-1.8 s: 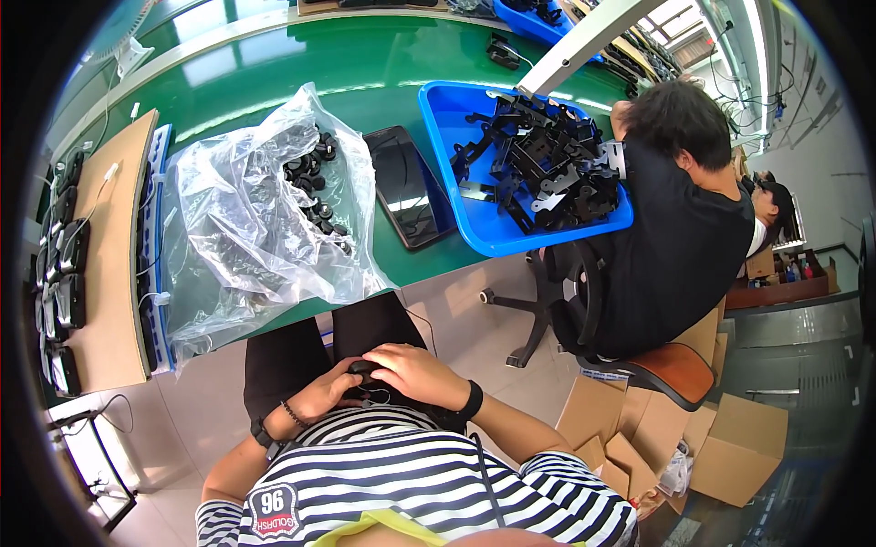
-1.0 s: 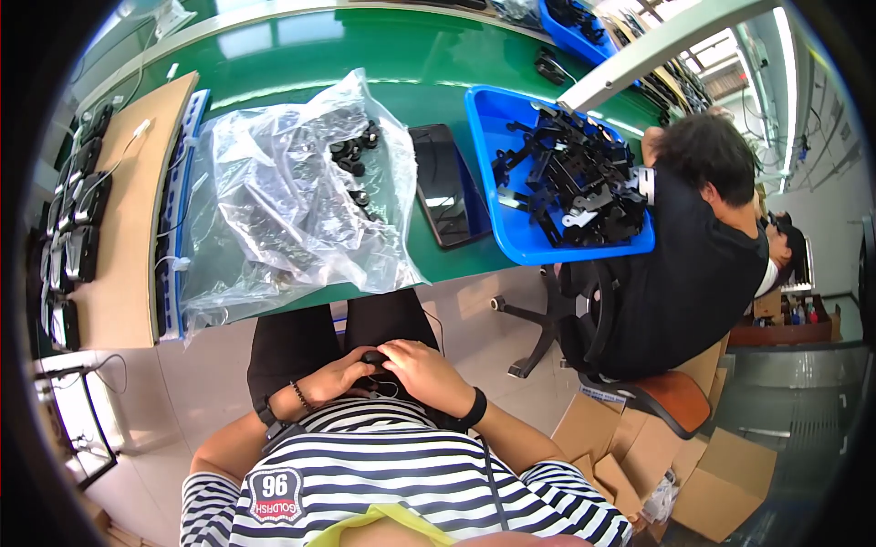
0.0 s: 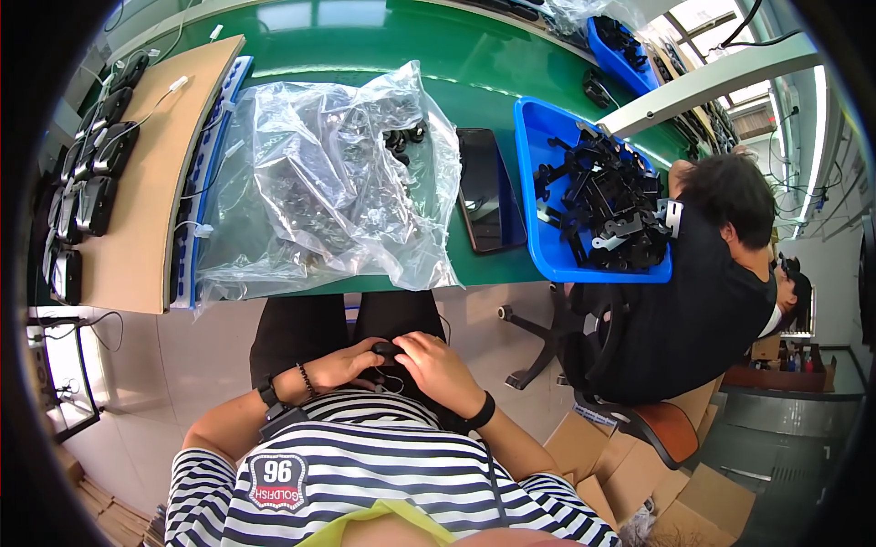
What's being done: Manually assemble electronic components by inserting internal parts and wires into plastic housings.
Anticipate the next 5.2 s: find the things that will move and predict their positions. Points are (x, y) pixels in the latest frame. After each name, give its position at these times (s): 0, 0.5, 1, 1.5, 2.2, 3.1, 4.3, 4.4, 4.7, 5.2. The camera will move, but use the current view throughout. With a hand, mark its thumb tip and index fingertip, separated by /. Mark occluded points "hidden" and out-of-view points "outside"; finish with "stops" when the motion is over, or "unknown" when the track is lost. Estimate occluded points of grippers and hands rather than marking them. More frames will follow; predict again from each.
black plastic housing with white wire: (386, 353) (392, 349) (402, 351) (407, 351) (388, 352) (409, 32) hidden hidden (422, 27) (422, 27)
black plastic housing with white wire: (115, 148) (115, 148) (115, 148) (115, 148) (115, 148) (115, 148) (178, 111) (188, 107) (242, 238) (358, 347)
left hand: (383, 359)/(391, 347) (387, 354)/(394, 345) (394, 358)/(401, 346) (392, 359)/(401, 347) (382, 363)/(392, 346) (344, 295)/(364, 300) (354, 298)/(374, 304) (352, 304)/(372, 310) (326, 339)/(358, 352) (363, 354)/(371, 314)
right hand: (400, 361)/(399, 343) (392, 354)/(397, 341) (400, 358)/(402, 343) (404, 359)/(404, 342) (394, 356)/(401, 341) (403, 11)/(414, 15) (217, 52)/(217, 53) (237, 39)/(232, 48) (305, 90)/(294, 112) (396, 343)/(395, 331)

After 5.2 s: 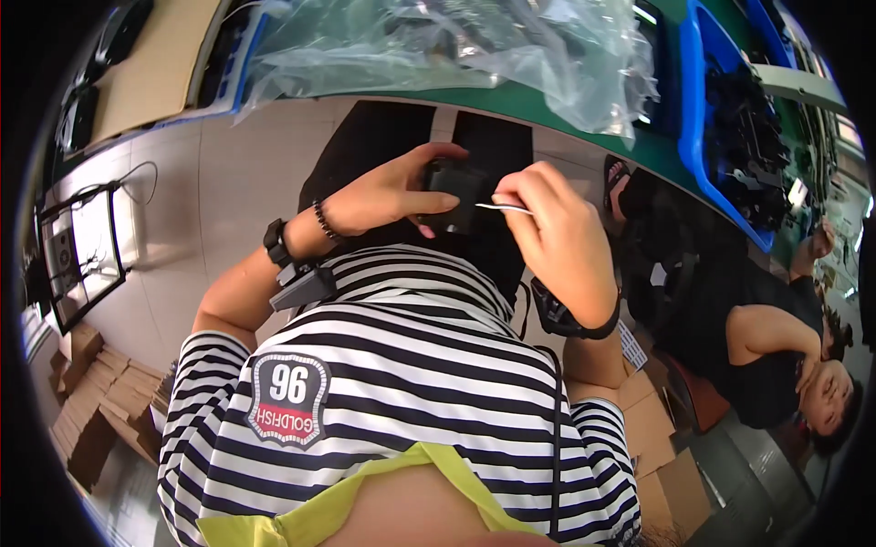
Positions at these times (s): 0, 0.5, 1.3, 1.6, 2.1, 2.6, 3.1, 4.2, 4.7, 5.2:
black plastic housing with white wire: (454, 194) (443, 205) (430, 218) (438, 213) (451, 206) (459, 178) (460, 170) (464, 162) (461, 177) (441, 192)
black metal bracket: hidden hidden (700, 97) (764, 139) (579, 257) (493, 194) (488, 174) hidden (483, 185) (458, 206)
left hand: (455, 204)/(470, 161) (447, 242)/(464, 208) (429, 203)/(443, 197) (438, 200)/(449, 192) (460, 200)/(465, 183) (466, 198)/(466, 166) (472, 187)/(468, 158) (469, 169)/(481, 147) (457, 184)/(475, 166) (435, 194)/(457, 181)
right hand: (507, 200)/(507, 185) (460, 232)/(459, 223) (698, 101)/(703, 103) (771, 140)/(757, 127) (634, 225)/(603, 224) (510, 159)/(492, 165) (510, 134)/(496, 151) (489, 148)/(498, 112) (544, 181)/(548, 168) outside

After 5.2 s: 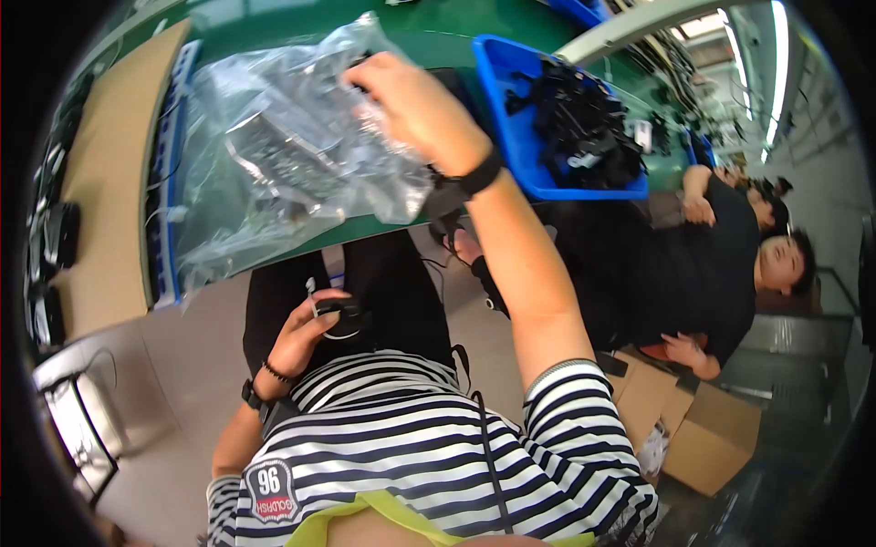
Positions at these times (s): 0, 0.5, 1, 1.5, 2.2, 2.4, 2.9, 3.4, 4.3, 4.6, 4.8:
black plastic housing with white wire: (339, 316) (339, 316) (336, 325) (347, 341) (353, 337) (354, 340) (359, 342) (367, 342) (341, 336) (342, 333) (338, 328)
black metal bracket: (359, 321) (358, 327) (362, 337) (366, 349) hidden hidden hidden hidden hidden hidden hidden
small black knob screw: hidden (353, 77) (438, 112) (368, 334) (368, 334) (368, 333) (375, 339) hidden hidden hidden hidden
left hand: (335, 320)/(350, 300) (327, 315)/(341, 296) (332, 328)/(343, 309) (355, 350)/(363, 325) (368, 352)/(368, 315) (375, 362)/(370, 320) (389, 361)/(370, 325) (396, 367)/(377, 324) (373, 355)/(354, 318) (372, 351)/(354, 318) (370, 347)/(352, 314)
right hand: (365, 96)/(353, 76) (343, 120)/(348, 107) (446, 132)/(433, 110) (374, 336)/(360, 322) (376, 336)/(364, 322) (376, 335)/(366, 321) (379, 343)/(377, 328) (372, 349)/(386, 330) (359, 338)/(364, 319) (354, 341)/(359, 319) (355, 327)/(361, 310)

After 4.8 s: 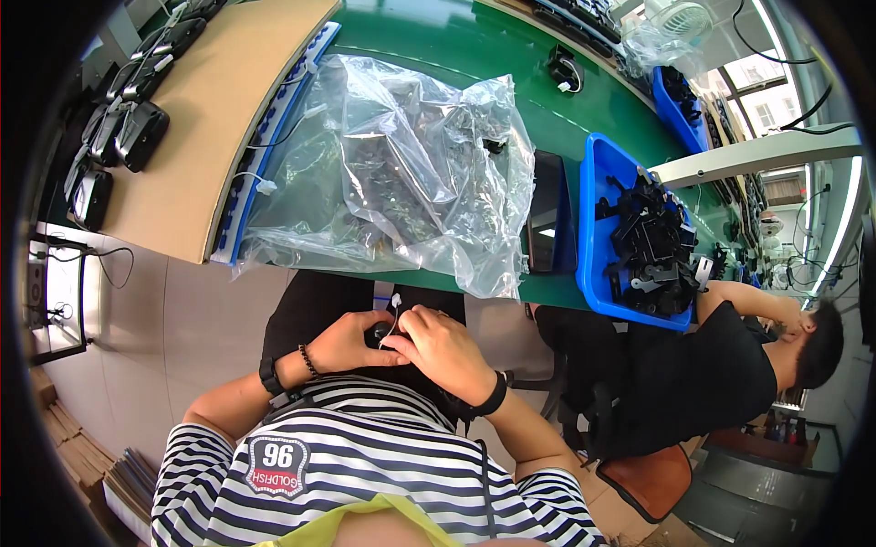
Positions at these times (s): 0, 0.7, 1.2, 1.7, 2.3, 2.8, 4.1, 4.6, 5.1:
black plastic housing with white wire: (379, 335) (379, 335) (381, 339) (383, 341) (378, 339) (381, 340) (392, 323) (386, 318) (385, 327)
small black knob screw: hidden hidden hidden hidden hidden hidden (419, 333) (412, 327) (399, 328)
left hand: (402, 363)/(395, 328) (400, 362)/(393, 328) (403, 365)/(395, 332) (403, 367)/(394, 333) (401, 365)/(391, 330) (404, 368)/(397, 334) (397, 327)/(396, 314) (399, 332)/(390, 303) (403, 356)/(384, 301)
right hand: (397, 340)/(407, 328) (391, 350)/(407, 338) (390, 350)/(406, 338) (394, 350)/(404, 337) (393, 350)/(400, 340) (394, 352)/(407, 340) (404, 336)/(410, 315) (393, 339)/(401, 311) (406, 333)/(399, 317)

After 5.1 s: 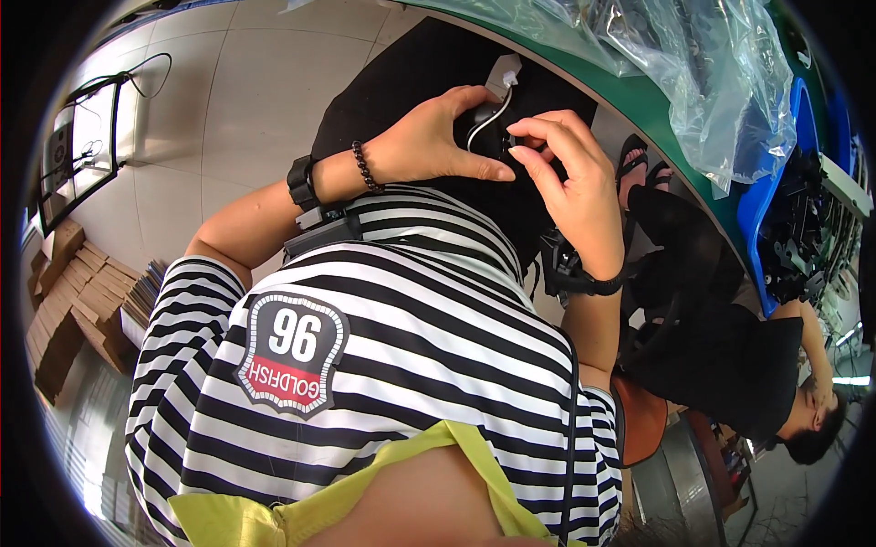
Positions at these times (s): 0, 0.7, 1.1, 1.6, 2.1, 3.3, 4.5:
black plastic housing with white wire: (487, 134) (496, 146) (502, 142) (506, 157) (504, 151) (507, 129) (507, 134)
black metal bracket: (502, 145) hidden hidden (529, 166) (525, 158) hidden hidden
small black knob screw: (513, 141) (525, 158) (530, 156) (541, 170) (537, 156) hidden hidden
left hand: (502, 179)/(494, 102) (512, 192)/(510, 134) (516, 190)/(509, 132) (513, 173)/(520, 144) (516, 164)/(519, 132) (506, 145)/(513, 118) (515, 144)/(513, 110)
right hand: (521, 151)/(519, 127) (533, 165)/(530, 149) (533, 164)/(539, 147) (533, 154)/(549, 157) (540, 161)/(548, 148) (525, 139)/(537, 130) (525, 131)/(532, 125)

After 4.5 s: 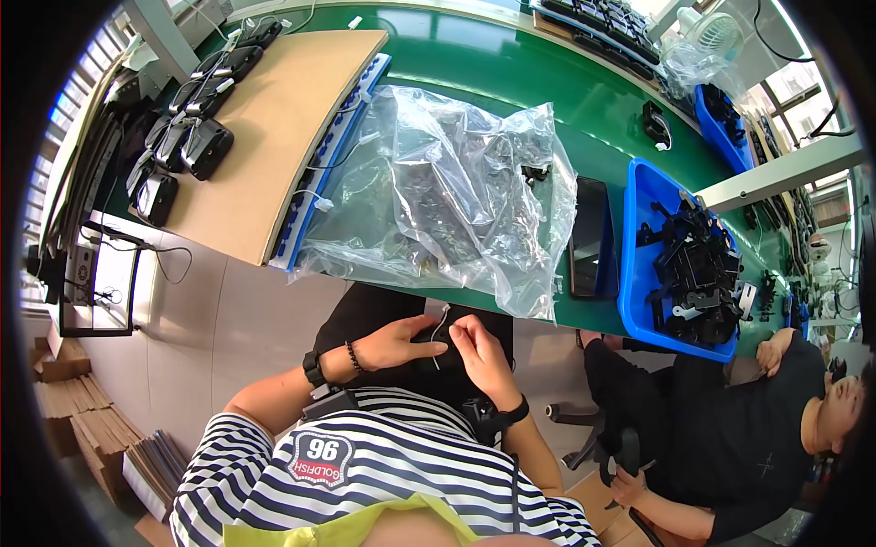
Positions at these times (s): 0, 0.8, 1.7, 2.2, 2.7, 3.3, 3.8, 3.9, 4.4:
right hand: (448, 337)/(454, 331) (445, 342)/(452, 337) (446, 348)/(454, 341) (447, 344)/(456, 342) (450, 349)/(454, 340) (453, 348)/(455, 342) (453, 350)/(455, 345) (453, 348)/(456, 344) (464, 345)/(457, 343)

